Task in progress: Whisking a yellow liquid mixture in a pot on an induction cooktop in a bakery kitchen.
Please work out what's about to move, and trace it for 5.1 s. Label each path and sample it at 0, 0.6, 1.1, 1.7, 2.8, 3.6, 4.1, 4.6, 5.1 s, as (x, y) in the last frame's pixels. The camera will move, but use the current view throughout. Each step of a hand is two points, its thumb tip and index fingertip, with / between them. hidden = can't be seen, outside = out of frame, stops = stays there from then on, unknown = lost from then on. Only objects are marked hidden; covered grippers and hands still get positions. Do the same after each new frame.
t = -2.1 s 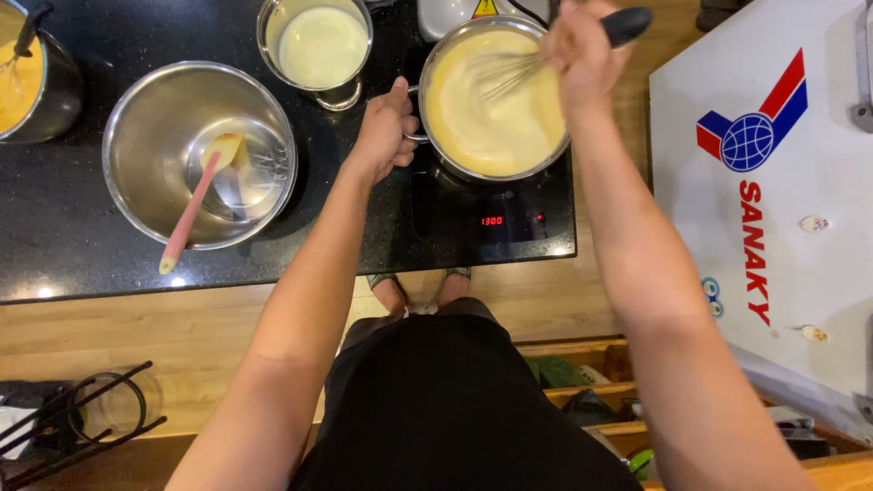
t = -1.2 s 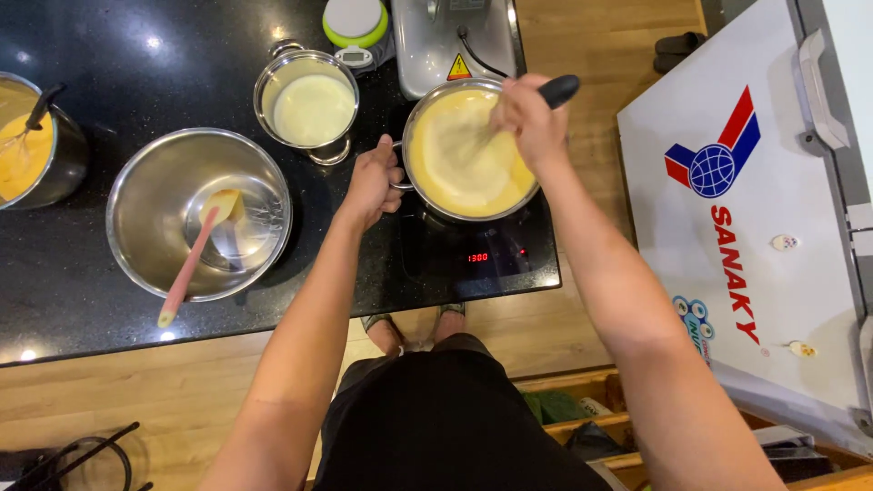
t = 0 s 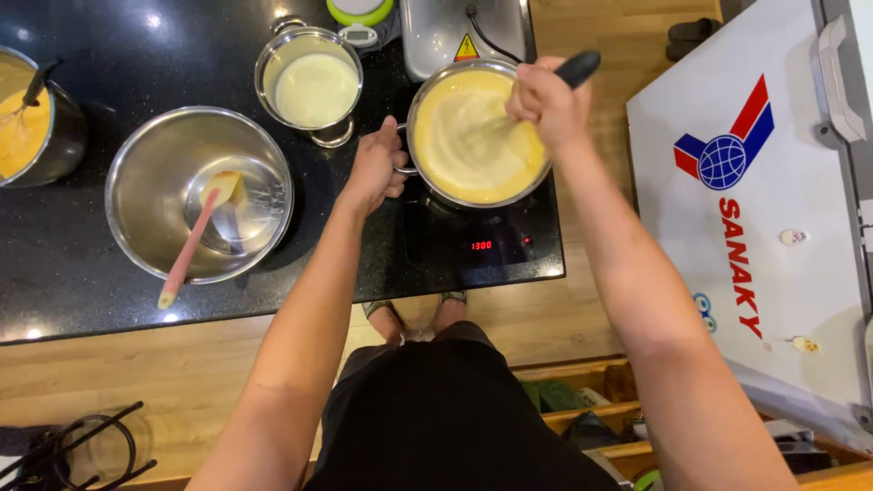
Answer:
wire whisk with black handle: (524, 109) (524, 110) (535, 97) (531, 89) (551, 94) (545, 107) (516, 115) (536, 98) (542, 110)
right hand: (516, 71)/(540, 107) (518, 76)/(548, 106) (552, 54)/(560, 79) (538, 50)/(544, 80) (562, 38)/(578, 74) (538, 50)/(560, 52) (508, 85)/(533, 105) (550, 47)/(560, 82) (540, 47)/(551, 69)

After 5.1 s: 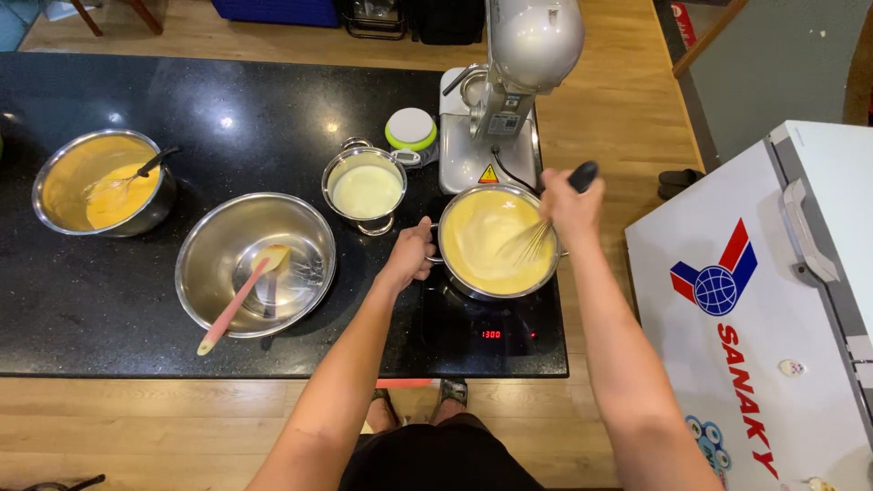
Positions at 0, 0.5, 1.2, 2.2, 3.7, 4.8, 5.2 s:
wire whisk with black handle: (547, 218) (528, 222) (557, 218) (551, 205) (554, 212) (543, 223) (566, 210)
right hand: (546, 173)/(555, 189) (520, 189)/(534, 211) (559, 174)/(571, 199) (563, 172)/(561, 195) (552, 174)/(564, 192) (540, 187)/(551, 211) (572, 167)/(572, 197)

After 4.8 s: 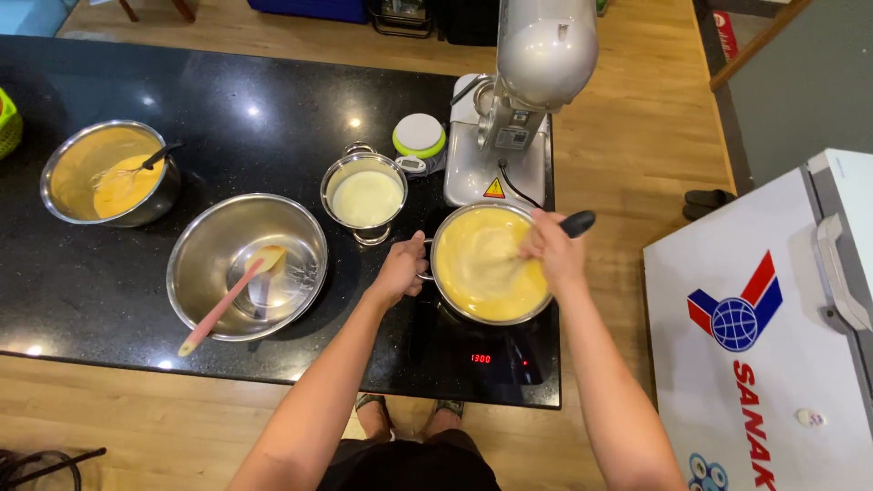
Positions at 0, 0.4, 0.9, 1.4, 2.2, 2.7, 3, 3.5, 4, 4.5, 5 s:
wire whisk with black handle: (532, 250) (556, 238) (524, 230) (540, 219) (544, 195) (543, 221) (541, 218) (539, 185) (546, 221) (542, 186) (554, 206)
left hand: (423, 230)/(417, 255) (418, 227)/(416, 253) (418, 213)/(414, 238) (414, 218)/(406, 243) (413, 249)/(416, 259) (420, 239)/(432, 256) (425, 264)/(435, 271) (471, 332)/(485, 328) (469, 315)/(493, 318) (467, 306)/(490, 309) (458, 311)/(475, 316)
right hand: (532, 212)/(541, 238) (566, 193)/(564, 225) (528, 198)/(536, 229) (556, 190)/(561, 216) (521, 165)/(538, 179) (512, 193)/(548, 216) (532, 204)/(554, 210) (511, 179)/(539, 179) (524, 223)/(550, 212) (526, 177)/(552, 178) (523, 200)/(550, 196)

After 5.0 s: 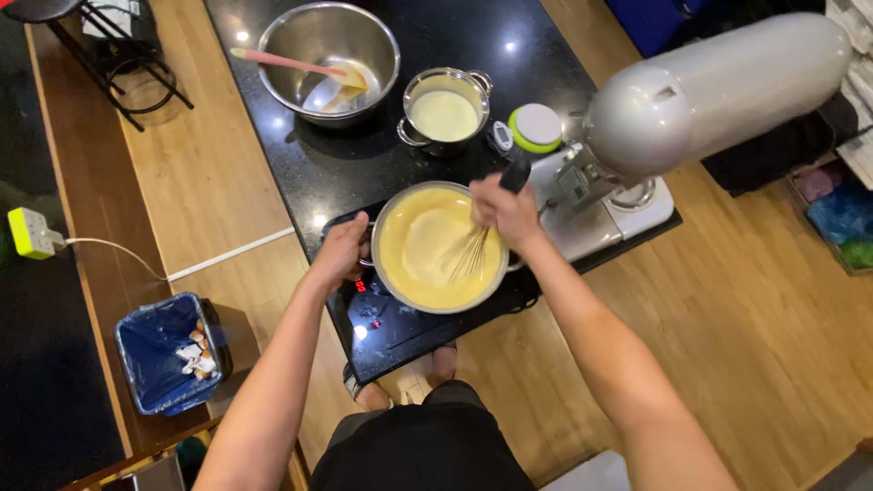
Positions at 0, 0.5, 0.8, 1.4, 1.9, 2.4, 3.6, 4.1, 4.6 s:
wire whisk with black handle: (487, 222) (480, 232) (493, 237) (542, 254) (513, 264) (434, 246) hidden hidden hidden
large two-handled steel pot of yellow mixture: (439, 247) (438, 260) (435, 262) (434, 192) stops
left hand: (364, 213)/(371, 235) (374, 218)/(374, 243) (365, 213)/(365, 242) (378, 219)/(383, 246) (333, 225)/(336, 249) (269, 231)/(280, 250) outside outside outside
right hand: (471, 187)/(493, 212) (467, 207)/(484, 230) (476, 211)/(492, 233) (526, 227)/(536, 255) (491, 235)/(504, 261) (426, 221)/(449, 242) unknown

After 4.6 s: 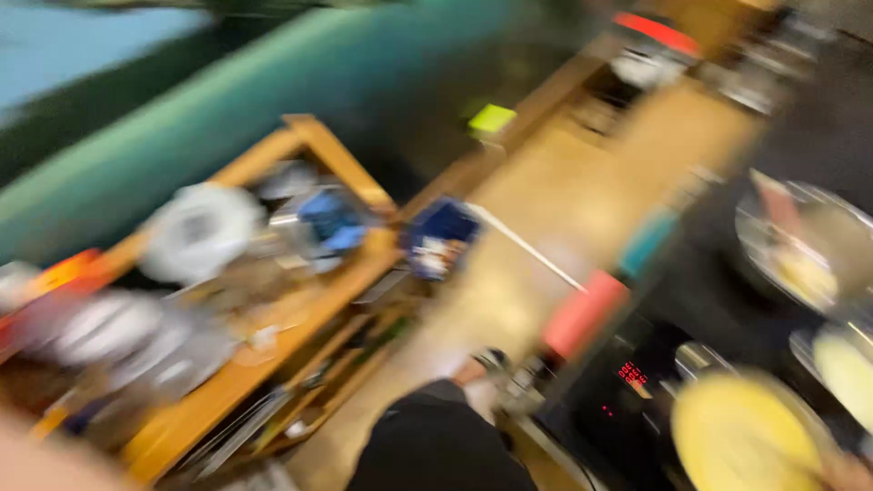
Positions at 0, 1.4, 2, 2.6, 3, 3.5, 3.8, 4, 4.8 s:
wire whisk with black handle: hidden outside outside outside (804, 490) (797, 468) outside (800, 464) (794, 463)
white paper tissue: hidden (478, 246) (618, 490) (638, 354) (651, 341) (646, 334) (654, 344) (655, 350) (644, 314)
left hand: (138, 230)/(153, 239) (467, 292)/(458, 289) (658, 484)/(622, 461) (673, 326)/(648, 327) (714, 335)/(689, 341) (710, 335)/(688, 343) (716, 336)/(695, 346) (718, 337)/(696, 344) (701, 311)/(683, 323)

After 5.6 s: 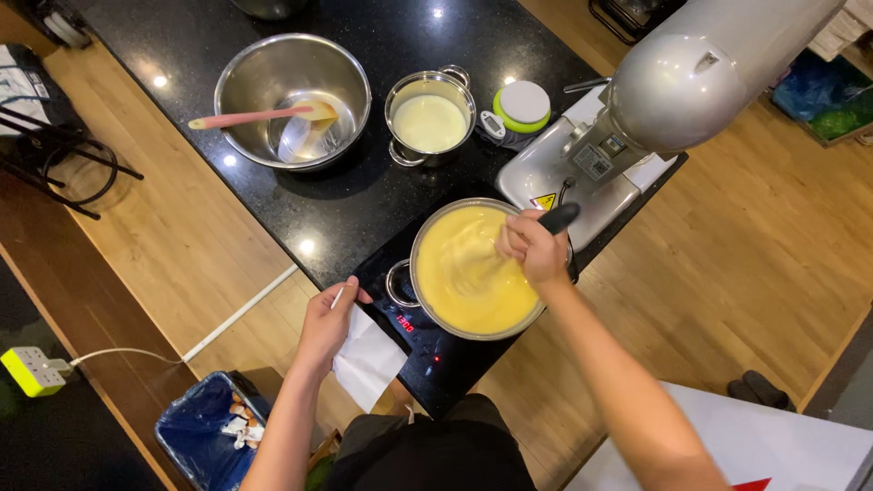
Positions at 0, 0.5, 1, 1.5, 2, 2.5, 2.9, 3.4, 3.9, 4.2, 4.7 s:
wire whisk with black handle: (514, 245) (522, 238) (529, 232) (537, 236) (529, 250) (522, 260) (529, 257) (561, 246) (518, 246) (536, 245) (512, 242)
white paper tissue: (366, 359) (358, 354) (357, 351) (366, 349) (364, 346) (363, 347) (374, 354) (396, 380) (424, 433) (372, 419) (394, 177)
left hand: (356, 280)/(371, 301) (354, 269)/(365, 293) (371, 271)/(378, 286) (384, 267)/(391, 289) (385, 267)/(390, 290) (381, 266)/(387, 294) (387, 274)/(397, 292) (393, 297)/(402, 318) (434, 342)/(433, 355) (445, 379)/(422, 390) (461, 144)/(454, 159)
right hand: (506, 220)/(530, 245) (522, 214)/(533, 242) (535, 204)/(546, 225) (542, 200)/(554, 233) (524, 217)/(541, 241) (525, 223)/(530, 243) (547, 221)/(542, 252) (576, 202)/(566, 244) (522, 207)/(514, 242) (545, 200)/(542, 225) (518, 208)/(522, 246)

